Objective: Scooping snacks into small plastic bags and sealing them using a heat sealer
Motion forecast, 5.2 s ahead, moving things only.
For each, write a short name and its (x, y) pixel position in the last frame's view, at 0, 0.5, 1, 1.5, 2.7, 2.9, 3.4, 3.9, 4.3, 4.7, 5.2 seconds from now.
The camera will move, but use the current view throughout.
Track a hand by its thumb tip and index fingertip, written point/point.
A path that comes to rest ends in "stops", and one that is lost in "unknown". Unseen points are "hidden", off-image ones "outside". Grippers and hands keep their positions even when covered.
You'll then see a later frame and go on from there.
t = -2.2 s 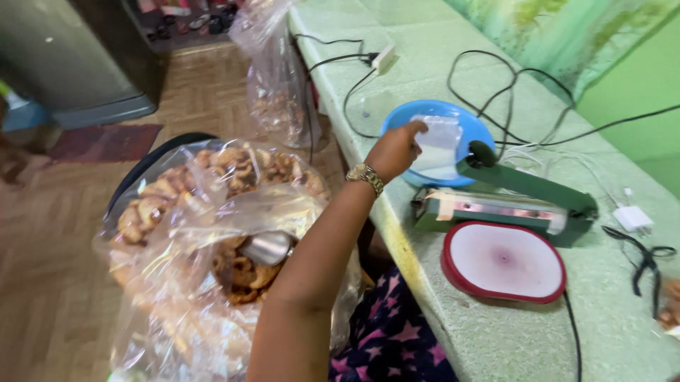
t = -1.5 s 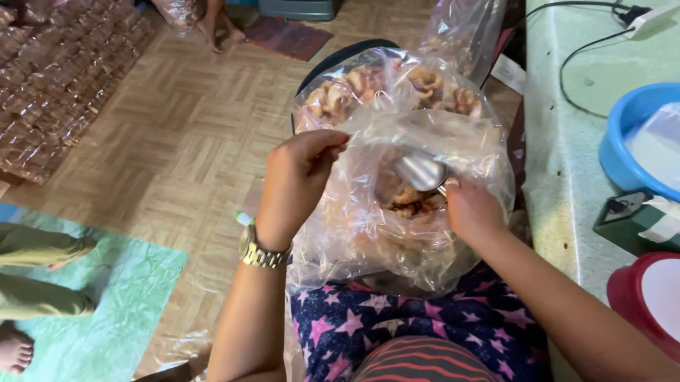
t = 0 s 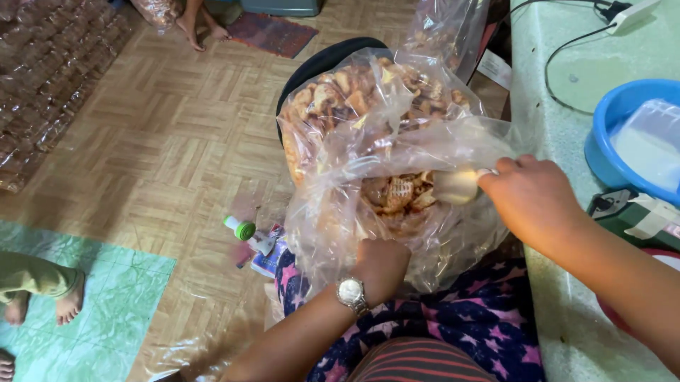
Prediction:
metal scoop: (459, 186) (419, 199) (399, 203) (395, 203) (472, 206) (479, 204) (460, 207) (436, 195) (451, 190) (412, 187) (402, 187)
small clear plastic bag: hidden (330, 271) (322, 269) (334, 275) (409, 226) (410, 225) (412, 227) (403, 213) (381, 198) (377, 191) (393, 197)
large oval fried snack piece: (399, 193) (416, 205) (395, 202) (395, 198) (478, 207) (484, 202) (461, 201) (426, 192) (412, 183) hidden hidden
left hand: (403, 283)/(398, 268) (329, 253)/(336, 236) (330, 249)/(323, 237) (336, 245)/(337, 241) (406, 209)/(420, 176) (404, 208)/(421, 175) (411, 209)/(422, 183) (406, 208)/(403, 184) (377, 193)/(375, 170) (370, 195)/(370, 167) (388, 198)/(395, 164)
right hand: (518, 197)/(497, 191) (472, 206)/(466, 200) (432, 217)/(438, 217) (417, 225)/(416, 211) (514, 239)/(512, 210) (521, 233)/(518, 208) (502, 222)/(488, 205) (475, 192)/(478, 195) (502, 210)/(504, 201) (440, 221)/(438, 205) (417, 214)/(408, 200)

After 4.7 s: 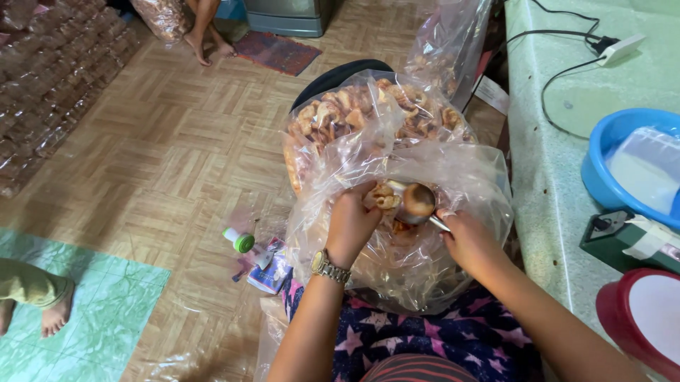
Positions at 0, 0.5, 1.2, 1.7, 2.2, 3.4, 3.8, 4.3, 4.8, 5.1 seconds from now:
small clear plastic bag: (382, 207) (399, 214) (378, 218) (391, 222) (411, 223) (449, 234) (447, 233) (433, 232) (428, 227) (445, 236)
large oval fried snack piece: hidden hidden hidden (448, 200) (415, 218) (460, 235) (462, 234) (441, 233) (432, 223) (446, 231)
left hand: (376, 211)/(376, 183) (395, 214)/(402, 182) (360, 227)/(368, 203) (383, 231)/(386, 201) (408, 238)/(405, 198) (405, 219)/(383, 190) (405, 219)/(401, 222) (422, 234)/(409, 206) (409, 218)/(408, 208) (421, 227)/(447, 239)
right hand: (442, 238)/(440, 222) (421, 230)/(412, 216) (385, 201)/(394, 197) (473, 218)/(479, 210) (436, 230)/(437, 216) (490, 253)/(492, 233) (497, 251)/(499, 236) (468, 246)/(466, 230) (473, 224)/(471, 222) (492, 230)/(487, 221)

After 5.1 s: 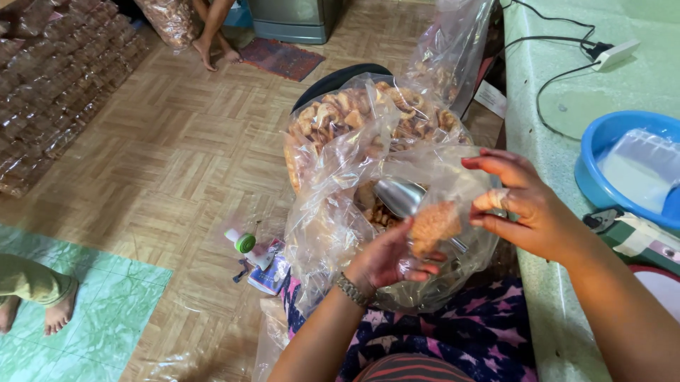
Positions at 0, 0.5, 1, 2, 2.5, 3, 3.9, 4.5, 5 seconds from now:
small clear plastic bag: (433, 228) (433, 222) (420, 263) (373, 229) (332, 201) (329, 195) (331, 221) (330, 223) (420, 238)
large oval fried snack piece: (435, 224) (434, 221) (427, 249) (377, 225) (336, 200) (331, 195) (335, 223) (333, 225) (418, 244)
small curled fried snack piece: hidden hidden hidden hidden hidden hidden hidden (386, 205) (469, 178)
left hand: (412, 221)/(438, 234) (452, 242)/(433, 190) (432, 249)/(445, 199) (371, 269)/(368, 214) (342, 234)/(316, 188) (343, 230)/(317, 185) (352, 260)/(329, 211) (346, 261)/(321, 210) (415, 287)/(410, 224)
right hand: (476, 220)/(471, 211) (439, 201)/(454, 202) (439, 218)/(441, 212) (402, 192)/(397, 173) (385, 213)/(379, 212) (395, 185)/(392, 182) (379, 204)/(370, 206) (389, 212)/(389, 202) (487, 184)/(492, 167)

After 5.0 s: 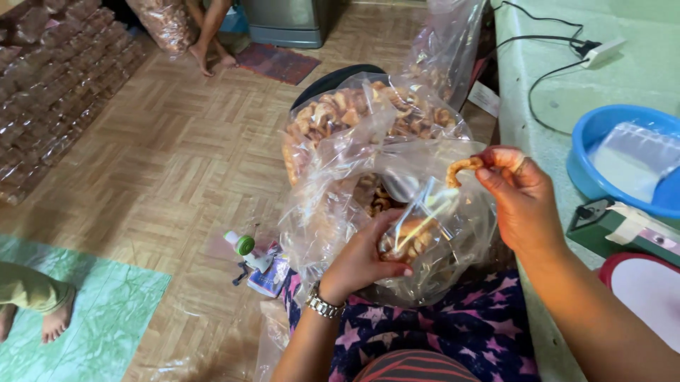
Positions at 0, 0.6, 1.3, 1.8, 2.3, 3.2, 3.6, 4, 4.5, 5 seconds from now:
small clear plastic bag: (416, 228) (437, 255) (467, 239) (536, 227) outside outside outside (648, 249) outside (641, 302)
green heat sealer: (627, 228) (627, 228) (627, 228) (627, 228) (627, 228) (627, 228) (627, 228) (627, 228) (627, 228) outside
large oval fried snack piece: (414, 233) (432, 249) (465, 237) (534, 227) outside outside outside (644, 252) (677, 294) (635, 302)
small curled fried snack piece: (462, 169) (465, 210) hidden hidden hidden hidden hidden hidden hidden hidden
left hand: (412, 275)/(407, 215) (418, 271)/(440, 234) (452, 261)/(463, 223) (527, 253)/(547, 219) outside outside outside (597, 199)/(594, 202) (648, 234)/(643, 231) (643, 205)/(652, 212)
right hand: (480, 174)/(484, 158) (486, 214)/(481, 197) (497, 236)/(491, 226) (620, 251)/(592, 214) outside outside outside (669, 190)/(678, 188) outside (679, 241)/(676, 242)

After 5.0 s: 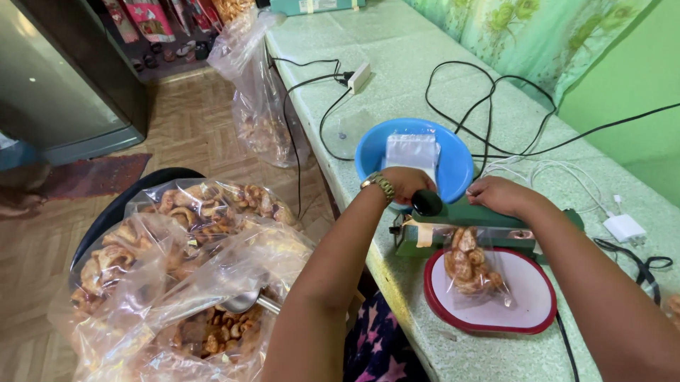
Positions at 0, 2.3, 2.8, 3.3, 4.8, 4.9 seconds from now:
small clear plastic bag: (473, 263) hidden (444, 246) (379, 253) hidden hidden
small clear plastic bag: hidden (380, 175) (380, 175) (380, 175) (402, 166) (353, 162)
green heat sealer: (489, 228) (383, 260) stops
left hand: (422, 198)/(431, 200) (412, 220)/(407, 206) (445, 270)/(443, 237) (357, 274)/(334, 235) (386, 165)/(392, 149) (358, 165)/(363, 138)

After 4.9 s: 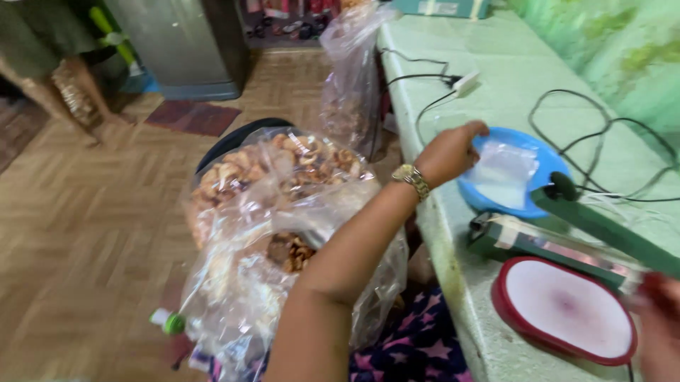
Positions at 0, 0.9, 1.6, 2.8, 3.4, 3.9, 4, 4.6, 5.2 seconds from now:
metal scoop: (310, 236) (329, 234) (301, 249) (280, 248) (281, 257) (285, 257) (286, 257) (315, 252) (322, 249)
small clear plastic bag: (467, 154) (280, 291) (279, 366) (235, 304) (241, 301) (232, 331) (226, 341) (248, 319) (258, 314)
left hand: (471, 157)/(485, 133) (271, 296)/(278, 294) (273, 336)/(275, 308) (240, 310)/(214, 259) (253, 314)/(230, 263) (228, 334)/(238, 306) (224, 335)/(229, 318) (249, 292)/(250, 291) (247, 299)/(253, 272)

